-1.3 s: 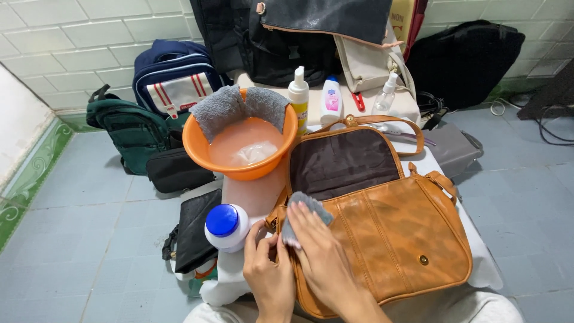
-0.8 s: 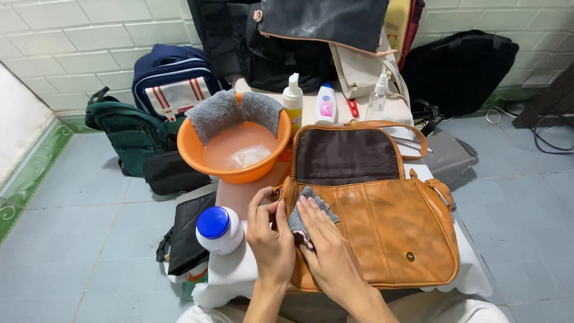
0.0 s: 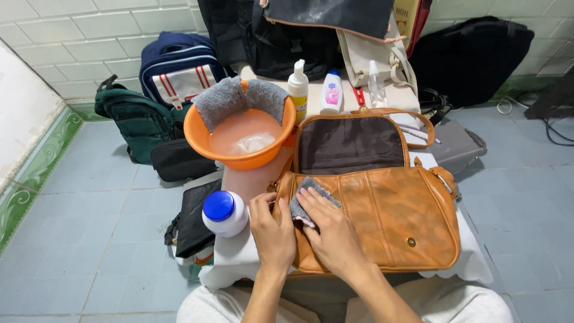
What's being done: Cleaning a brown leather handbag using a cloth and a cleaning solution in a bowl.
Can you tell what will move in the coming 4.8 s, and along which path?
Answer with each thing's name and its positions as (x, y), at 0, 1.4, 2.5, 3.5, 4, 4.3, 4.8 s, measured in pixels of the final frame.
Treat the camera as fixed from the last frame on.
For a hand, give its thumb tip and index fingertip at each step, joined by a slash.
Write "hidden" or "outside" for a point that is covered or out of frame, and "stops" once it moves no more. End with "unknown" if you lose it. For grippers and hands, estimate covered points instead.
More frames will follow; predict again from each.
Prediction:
gray and pink cleaning cloth: (310, 201) (360, 182) (344, 220) stops
clear spray bottle: (377, 87) (377, 87) (377, 87) (377, 87) (377, 87) (378, 78) (409, 87)
left hand: (284, 203)/(277, 196) (320, 207)/(318, 184) (310, 207)/(305, 192) (308, 209)/(319, 181) stops
right hand: (306, 226)/(299, 195) (365, 194)/(349, 164) (383, 138)/(384, 114) (344, 125)/(349, 109) (373, 78)/(389, 68) (373, 88)/(385, 82) (398, 104)/(420, 80)

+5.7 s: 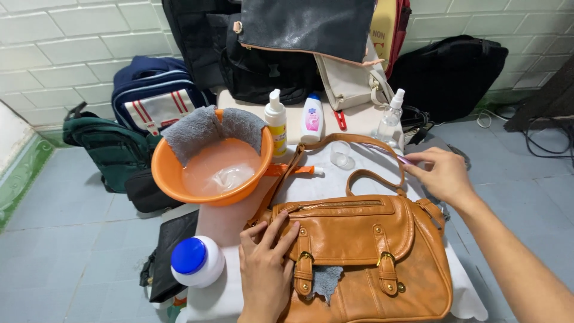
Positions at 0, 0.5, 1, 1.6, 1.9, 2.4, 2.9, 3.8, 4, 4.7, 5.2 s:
gray and pink cleaning cloth: (326, 281) (326, 281) (326, 281) (327, 269) (342, 266) (393, 270) (407, 265) (373, 224) (372, 220) (430, 199) (311, 258)
purple toothbrush: (391, 155) (362, 128) (356, 140) stops
left hand: (291, 258)/(298, 225) (288, 258)/(297, 226) (288, 254)/(294, 220) (283, 236)/(290, 215) (288, 205)/(282, 201) (291, 189)/(276, 178) (300, 189)/(269, 166) (287, 273)/(267, 240) (287, 273)/(267, 242) (283, 271)/(263, 239) (270, 268)/(257, 240)
right hand: (407, 169)/(406, 159) (371, 142)/(375, 139) (400, 202)/(396, 197) (306, 303)/(309, 288) (318, 290)/(338, 254) (427, 263)/(403, 252) (414, 267)/(409, 251) (383, 253)/(368, 218) (373, 246)/(367, 217) (439, 220)/(440, 186) (329, 262)/(307, 245)

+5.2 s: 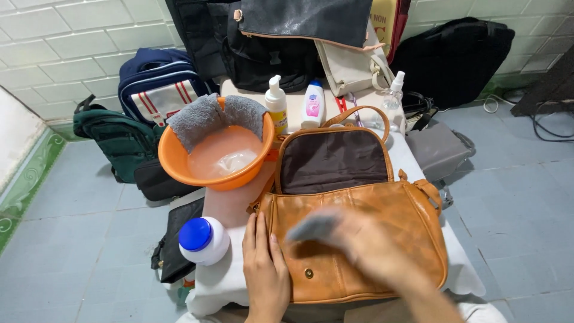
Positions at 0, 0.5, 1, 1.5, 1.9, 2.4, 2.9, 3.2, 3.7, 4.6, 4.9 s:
gray and pink cleaning cloth: (312, 228) (282, 214) (322, 173) (253, 273) (258, 270) (316, 249) (408, 226) (398, 245) (343, 257) (351, 241) (340, 222)
left hand: (274, 241)/(261, 215) (278, 291)/(268, 276) (287, 295)/(270, 273) (289, 300)/(281, 278) (269, 290)/(286, 273) (289, 294)/(271, 267) (288, 293)/(271, 267) (297, 291)/(279, 260) (316, 244)/(326, 242) (323, 238)/(327, 238) (317, 217)/(324, 208)
right hand: (329, 231)/(309, 216) (287, 242)/(269, 222) (340, 169)/(329, 157) (272, 292)/(253, 288) (279, 297)/(252, 279) (328, 279)/(307, 256) (422, 216)/(413, 216) (410, 219)/(387, 220) (375, 258)/(361, 218) (396, 224)/(369, 161) (369, 212)/(353, 158)

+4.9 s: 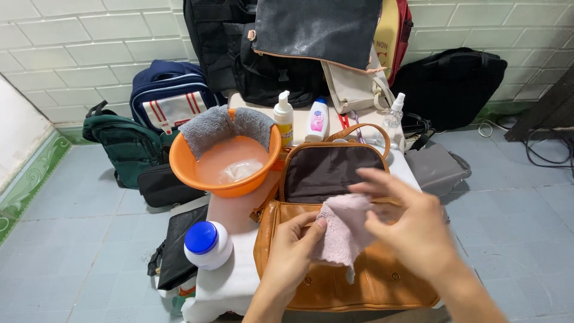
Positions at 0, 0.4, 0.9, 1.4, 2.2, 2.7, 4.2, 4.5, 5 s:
gray and pink cleaning cloth: (344, 231) (328, 237) (353, 251) (336, 233) (352, 210) (336, 230) (355, 288) (371, 257) (333, 260)
left hand: (323, 225)/(329, 217) (311, 207)/(327, 223) (340, 228)/(353, 214) (292, 238)/(294, 209) stops
right hand: (373, 222)/(359, 170) (346, 260)/(317, 213) (359, 242)/(342, 242) (338, 272)/(320, 233) (363, 230)/(353, 207) (353, 245)/(335, 223) outside/(337, 291) (390, 279)/(383, 253) (326, 290)/(312, 262)

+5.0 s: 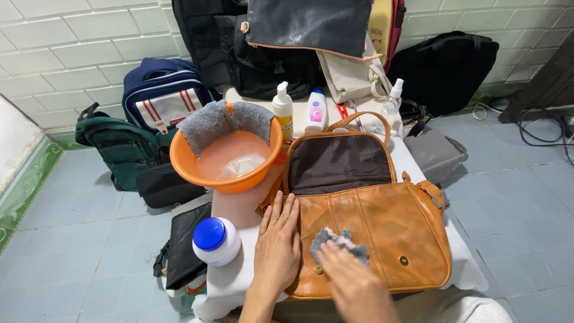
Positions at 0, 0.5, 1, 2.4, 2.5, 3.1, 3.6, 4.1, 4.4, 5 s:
gray and pink cleaning cloth: (339, 249) (335, 234) (335, 214) (365, 195) (363, 209) (375, 241) (397, 191) (409, 188) (405, 252) (371, 285)
right hand: (334, 278)/(318, 252) (334, 266)/(320, 236) (334, 242)/(320, 218) (363, 212)/(357, 190) (364, 234)/(355, 208) (376, 267)/(364, 237) (399, 212)/(396, 186) (416, 204)/(410, 185) (419, 281)/(403, 255) (355, 296)/(350, 275)

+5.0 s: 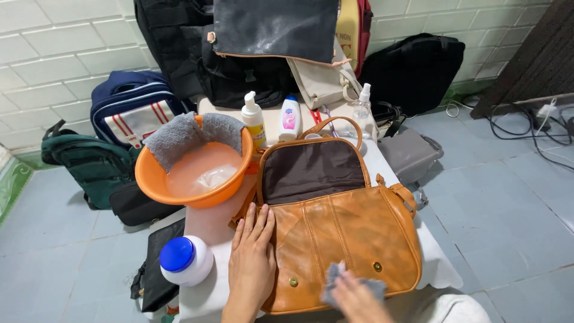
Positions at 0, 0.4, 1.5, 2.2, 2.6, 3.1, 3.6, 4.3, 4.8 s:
gray and pink cleaning cloth: (352, 287) (340, 288) (377, 221) (316, 202) (307, 270) (297, 201) (267, 259) (258, 245) (261, 273)
brown leather handbag: (332, 242) (332, 241) (332, 240) (332, 239) (329, 239) (328, 244) (325, 242) (325, 241) (320, 248)
left hand: (265, 243)/(270, 210) (268, 242)/(271, 210) (265, 243)/(269, 210) (265, 244)/(269, 211) (263, 245)/(266, 209) (277, 311)/(240, 300) (287, 315)/(255, 276) (285, 315)/(258, 273) (279, 315)/(256, 279)
right hand: (337, 299)/(330, 279) (331, 299)/(325, 287) (372, 249)/(357, 219) (324, 230)/(308, 204) (313, 266)/(295, 249) (302, 209)/(295, 183) (269, 289)/(244, 269) (253, 271)/(235, 244) (258, 299)/(236, 278)

